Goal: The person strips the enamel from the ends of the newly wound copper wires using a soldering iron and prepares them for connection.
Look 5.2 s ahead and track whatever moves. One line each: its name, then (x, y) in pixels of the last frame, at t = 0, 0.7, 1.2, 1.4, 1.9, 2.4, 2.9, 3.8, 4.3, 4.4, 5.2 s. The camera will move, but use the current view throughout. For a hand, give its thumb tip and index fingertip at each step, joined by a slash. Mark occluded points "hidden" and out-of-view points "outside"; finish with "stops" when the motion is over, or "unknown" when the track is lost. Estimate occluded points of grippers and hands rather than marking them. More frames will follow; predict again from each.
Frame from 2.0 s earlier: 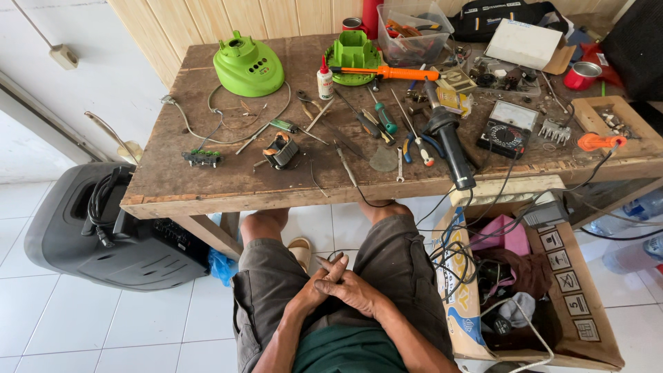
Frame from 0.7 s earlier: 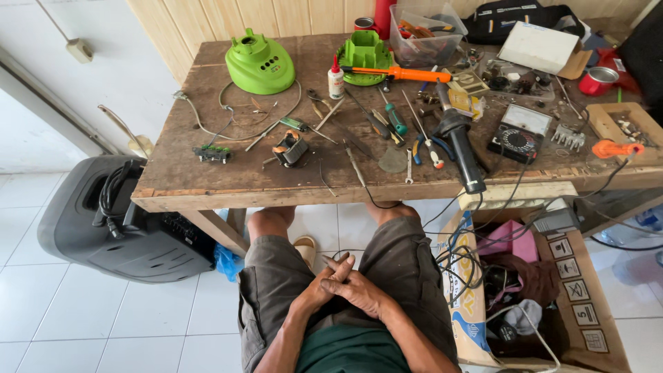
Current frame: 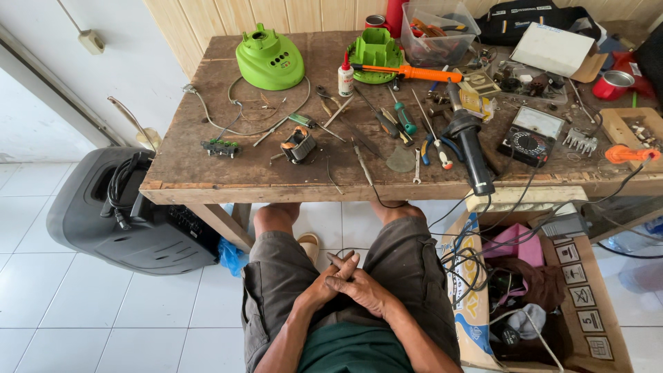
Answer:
motor stator with copper windings: (298, 145) (298, 145) (298, 145) (298, 145) (298, 145) (298, 145) (298, 145) (302, 127) stops
thin metal scraping tool: (334, 134) (334, 134) (334, 134) (334, 134) (334, 134) (334, 134) (334, 134) (334, 134) (334, 134) (334, 134) (361, 113)
left hand: (357, 259)/(354, 252) (358, 258)/(353, 253) (358, 258)/(354, 252) (358, 258)/(354, 251) (359, 259)/(355, 252) (361, 251)/(341, 234) (305, 156)/(266, 133) (318, 138)/(293, 120) stops
right hand: (327, 277)/(330, 255) (327, 278)/(329, 256) (328, 278)/(330, 256) (328, 278)/(329, 256) (329, 278)/(330, 256) (335, 267)/(339, 241) (362, 201)/(360, 193) (338, 131)/(342, 130) (347, 135)/(351, 132) (347, 136)/(353, 134) (358, 105)/(359, 105)

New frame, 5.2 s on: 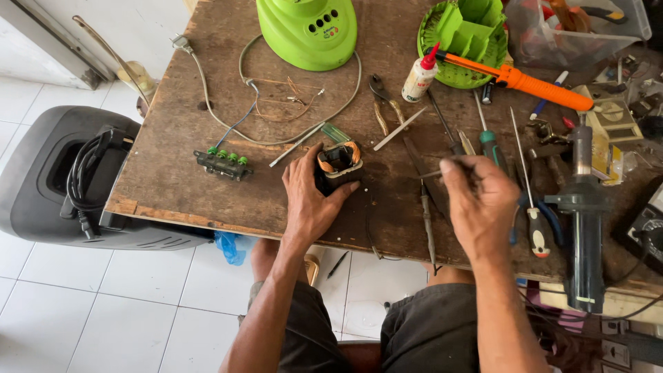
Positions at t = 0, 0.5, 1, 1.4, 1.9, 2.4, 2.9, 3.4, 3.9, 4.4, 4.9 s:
motor stator with copper windings: (339, 163) (319, 157) stops
thin metal scraping tool: (440, 172) (419, 204) (421, 208) (422, 207) (423, 204) (421, 208) (421, 209) (419, 211) (412, 201) stops
left hand: (358, 188)/(321, 146) (340, 179)/(296, 142) stops
right hand: (442, 166)/(442, 163) (399, 195)/(394, 189) (394, 200)/(393, 195) (397, 198)/(392, 196) (398, 197)/(393, 197) (397, 198)/(392, 199) (396, 203)/(392, 205) (391, 201)/(387, 201) (386, 190)/(383, 187) stops

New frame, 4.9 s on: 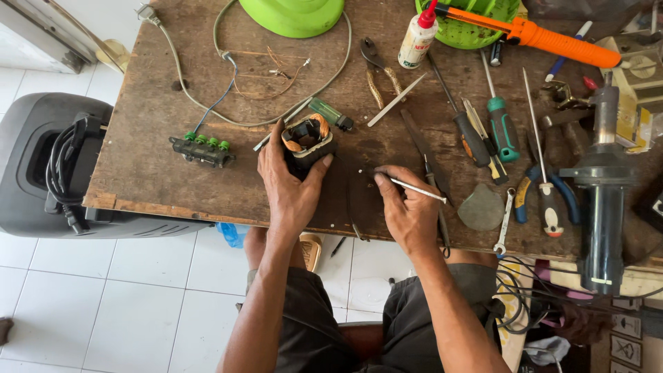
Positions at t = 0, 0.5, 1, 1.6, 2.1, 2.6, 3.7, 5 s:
motor stator with copper windings: (308, 139) (307, 140) (307, 140) (307, 140) (307, 139) (306, 140) (325, 145) (325, 145)
thin metal scraping tool: (409, 186) (408, 189) (408, 189) (408, 188) (408, 188) (408, 189) (436, 165) (380, 152)
left hand: (331, 163)/(279, 124) (331, 162)/(279, 124) (331, 164)/(279, 125) (331, 163)/(279, 125) (331, 163)/(278, 125) (331, 164)/(279, 124) (338, 170)/(285, 130) (374, 273)/(364, 243)
right hand: (379, 174)/(376, 172) (381, 174)/(377, 172) (379, 174)/(376, 171) (379, 174)/(376, 170) (379, 174)/(376, 170) (379, 175)/(376, 169) (409, 169)/(399, 166) (376, 174)/(377, 167)

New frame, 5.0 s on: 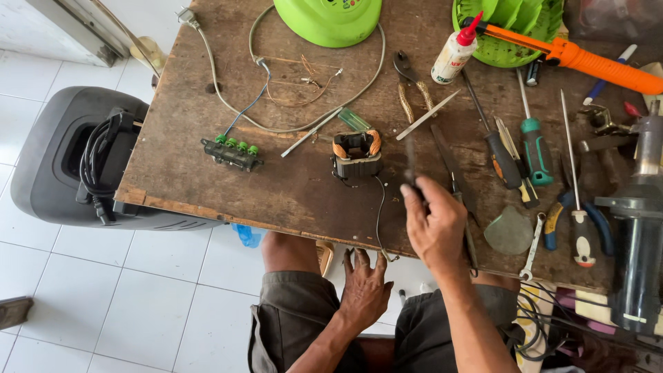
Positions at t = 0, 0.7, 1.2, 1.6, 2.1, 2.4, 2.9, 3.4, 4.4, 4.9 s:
thin metal scraping tool: (410, 166) (397, 200) (431, 174) (416, 160) (381, 146) (382, 142) (385, 133) (409, 127) (363, 215) (423, 207)
left hand: (390, 284)/(382, 253) (387, 288)/(387, 249) (388, 299)/(368, 263) (375, 184)/(318, 118) (379, 181)/(343, 125) (379, 179)/(342, 126) (378, 179)/(341, 125) (375, 179)/(338, 125) (356, 175)/(337, 127) (369, 175)/(338, 125)
right hand: (406, 188)/(406, 181) (386, 220)/(388, 206) (426, 214)/(417, 201) (424, 199)/(419, 192) (395, 166)/(390, 162) (397, 166)/(392, 162) (400, 167)/(398, 162) (420, 166)/(415, 162) (345, 191)/(342, 167) (414, 172)/(407, 158)

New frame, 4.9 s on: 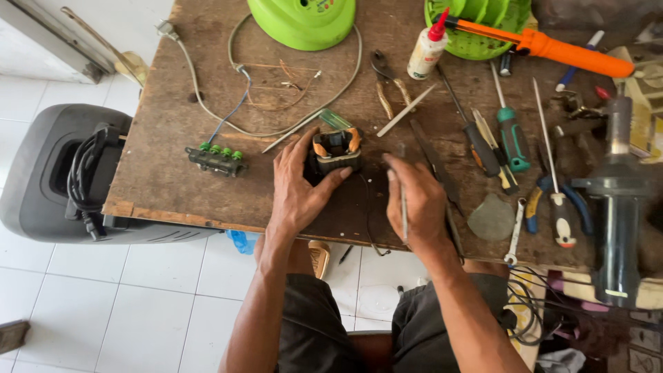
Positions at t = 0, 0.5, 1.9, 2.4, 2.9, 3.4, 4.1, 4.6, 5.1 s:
thin metal scraping tool: (403, 205) (409, 208) (423, 204) (422, 188) stops
right hand: (392, 172)/(385, 158) (396, 176)/(391, 165) (405, 170)/(407, 144) (384, 181)/(384, 177) (391, 180)/(387, 181) stops

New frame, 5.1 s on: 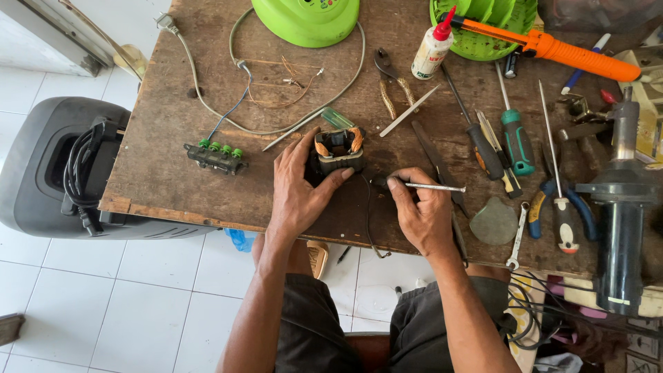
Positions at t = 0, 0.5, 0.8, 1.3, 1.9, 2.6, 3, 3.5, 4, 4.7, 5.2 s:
thin metal scraping tool: (425, 186) (425, 185) (427, 191) (443, 182) (431, 187) (409, 191) (418, 190) (416, 181) (435, 172) (416, 181) (415, 177)
left hand: (352, 174)/(317, 130) (351, 175)/(316, 129) (351, 176)/(306, 123) (370, 174)/(321, 125) (365, 187)/(337, 123) (349, 168)/(318, 124) (347, 167)/(317, 130) stops
right hand: (393, 176)/(390, 180) (396, 175)/(391, 174) (401, 170)/(393, 166) (432, 162)/(422, 148) (421, 162)/(419, 147) (400, 175)/(405, 156) (407, 175)/(408, 160) (416, 177)/(424, 147) (428, 171)/(431, 155) (391, 188)/(399, 172) (389, 190)/(403, 169)

